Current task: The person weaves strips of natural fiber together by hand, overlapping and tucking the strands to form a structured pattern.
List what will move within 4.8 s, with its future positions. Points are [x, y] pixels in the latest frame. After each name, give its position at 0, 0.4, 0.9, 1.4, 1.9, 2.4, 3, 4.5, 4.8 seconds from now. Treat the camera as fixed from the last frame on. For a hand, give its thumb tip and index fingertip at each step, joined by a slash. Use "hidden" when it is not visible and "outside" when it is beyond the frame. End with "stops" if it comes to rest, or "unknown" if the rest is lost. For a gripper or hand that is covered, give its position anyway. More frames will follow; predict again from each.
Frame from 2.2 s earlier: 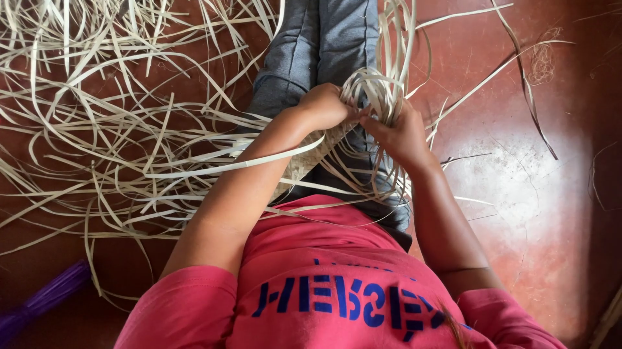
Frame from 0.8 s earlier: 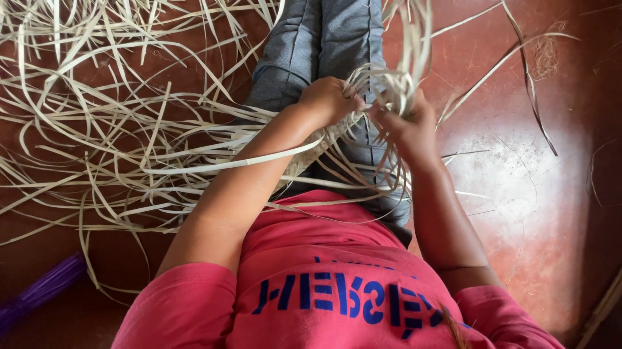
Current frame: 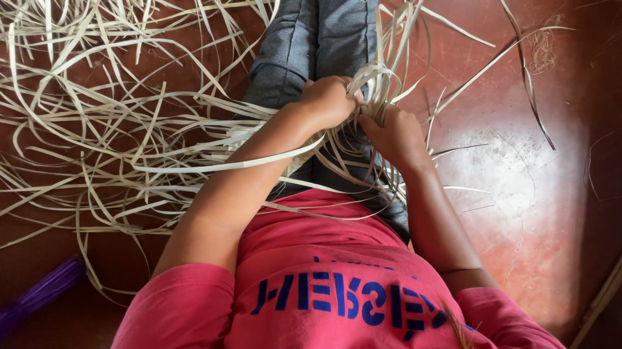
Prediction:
partly woven palm fiber mat with loose ends: [297, 150] [295, 146] [299, 146] [299, 146] [297, 149] [298, 144] [293, 144] [278, 149] [285, 152]
left hand: [361, 96]/[351, 83] [363, 95]/[348, 100] [363, 101]/[348, 105] [357, 94]/[354, 103] [353, 98]/[346, 110] [376, 84]/[378, 74] [297, 118]/[311, 64] [321, 78]/[328, 58] [339, 95]/[349, 95]
right hand: [356, 117]/[380, 132] [365, 95]/[374, 109] [367, 80]/[371, 97] [368, 103]/[376, 102] [394, 86]/[389, 68] [376, 89]/[376, 78] [388, 80]/[389, 54] [329, 120]/[354, 76] [356, 103]/[372, 73]

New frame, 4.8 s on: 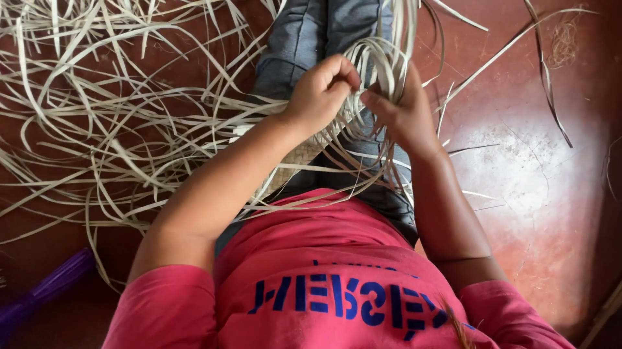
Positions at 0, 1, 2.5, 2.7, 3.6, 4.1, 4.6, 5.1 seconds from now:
partly woven palm fiber mat with loose ends: [292, 145] [297, 147] [296, 157] [293, 159] [312, 152] [311, 152] [306, 141] [304, 131]
left hand: [347, 88]/[356, 88] [387, 122]/[392, 134] [350, 130]/[373, 122] [345, 126]/[376, 103] [404, 89]/[416, 65] [395, 70]/[415, 61] [350, 34]/[357, 21] [328, 24]/[318, 7]
right hand: [364, 97]/[380, 66] [399, 92]/[394, 99] [384, 132]/[340, 100] [378, 150]/[349, 106] [382, 146]/[366, 159] [380, 134]/[371, 131] [458, 150]/[438, 164] [489, 80]/[514, 67]

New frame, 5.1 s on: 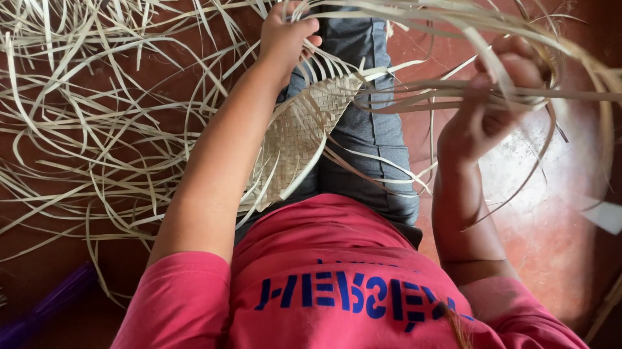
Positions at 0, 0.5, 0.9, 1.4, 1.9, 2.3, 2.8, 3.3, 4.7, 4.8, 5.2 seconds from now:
partly woven palm fiber mat with loose ends: [296, 132] [296, 122] [299, 123] [292, 121] [293, 122] [295, 137] [299, 142] [297, 141] [290, 144] stops
left hand: [316, 24]/[305, 7] outside unknown
right hand: [477, 75]/[501, 60] [481, 98]/[486, 104] [409, 120]/[417, 120] [455, 10]/[452, 19] [385, 74]/[377, 69] [426, 142]/[414, 135] [369, 105]/[371, 101] [372, 109]/[375, 93] [369, 96]/[370, 94] stops

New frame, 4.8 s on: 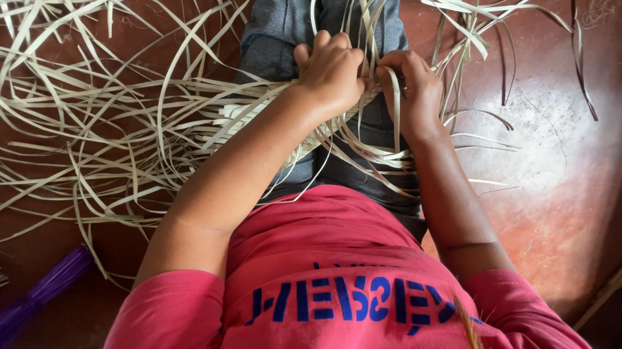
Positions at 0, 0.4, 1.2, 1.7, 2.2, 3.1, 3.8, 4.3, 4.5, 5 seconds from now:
left hand: [365, 81]/[356, 76] [362, 81]/[355, 77] [367, 89]/[358, 76] [370, 86]/[356, 78] [378, 83]/[359, 73] [364, 77]/[358, 75] [366, 83]/[359, 81] [360, 80]/[358, 79] [360, 79]/[358, 79] [367, 79]/[359, 75]
right hand: [383, 68]/[384, 64] [383, 71]/[382, 69] [378, 80]/[375, 75] [383, 74]/[377, 68] [381, 67]/[378, 64] [377, 70]/[373, 57] [376, 65]/[385, 65] [384, 84]/[388, 70] [378, 87]/[373, 75] [392, 78]/[392, 69]

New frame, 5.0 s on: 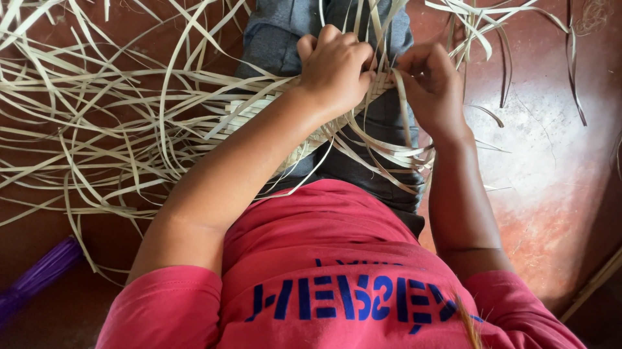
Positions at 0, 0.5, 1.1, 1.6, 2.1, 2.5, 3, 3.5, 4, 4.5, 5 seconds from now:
left hand: [372, 74]/[363, 71] [373, 66]/[365, 66] [378, 78]/[371, 78] [370, 68]/[366, 75] [388, 80]/[370, 70] [381, 82]/[370, 73] [386, 87]/[376, 74] [386, 81]/[375, 76] [386, 79]/[374, 77] stops
right hand: [398, 75]/[399, 65] [373, 122]/[370, 107] [382, 111]/[395, 109] [381, 122]/[382, 95] [381, 119]/[378, 104] [394, 97]/[400, 80] [402, 76]/[410, 95] [399, 74]/[400, 80] [396, 74]/[399, 80] [401, 83]/[402, 72] [409, 72]/[411, 63]

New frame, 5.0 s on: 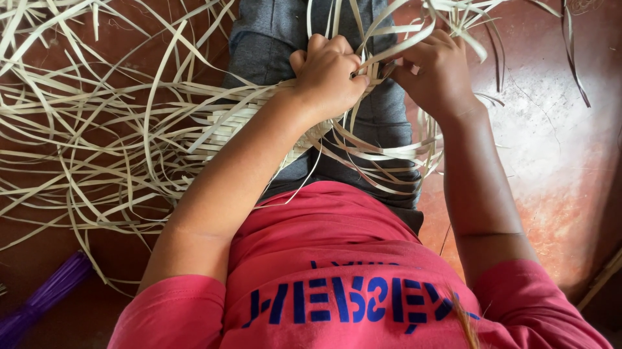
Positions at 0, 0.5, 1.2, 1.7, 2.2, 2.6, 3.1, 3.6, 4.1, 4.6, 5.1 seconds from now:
left hand: [364, 77]/[360, 74] [368, 81]/[364, 82] [369, 83]/[365, 84] [371, 88]/[364, 87] [376, 74]/[367, 69] [371, 73]/[364, 64] [360, 67]/[358, 76] [363, 63]/[358, 65] [366, 72]/[360, 74] [373, 72]/[359, 71] [371, 69]/[363, 72]
right hand: [391, 69]/[392, 60] [394, 75]/[399, 82] [399, 76]/[402, 86] [381, 55]/[397, 41] [391, 66]/[398, 62] [384, 64]/[385, 61] [379, 65]/[381, 67] [372, 75]/[383, 67] [375, 71]/[376, 70] [359, 106]/[363, 99] [386, 98]/[387, 95]

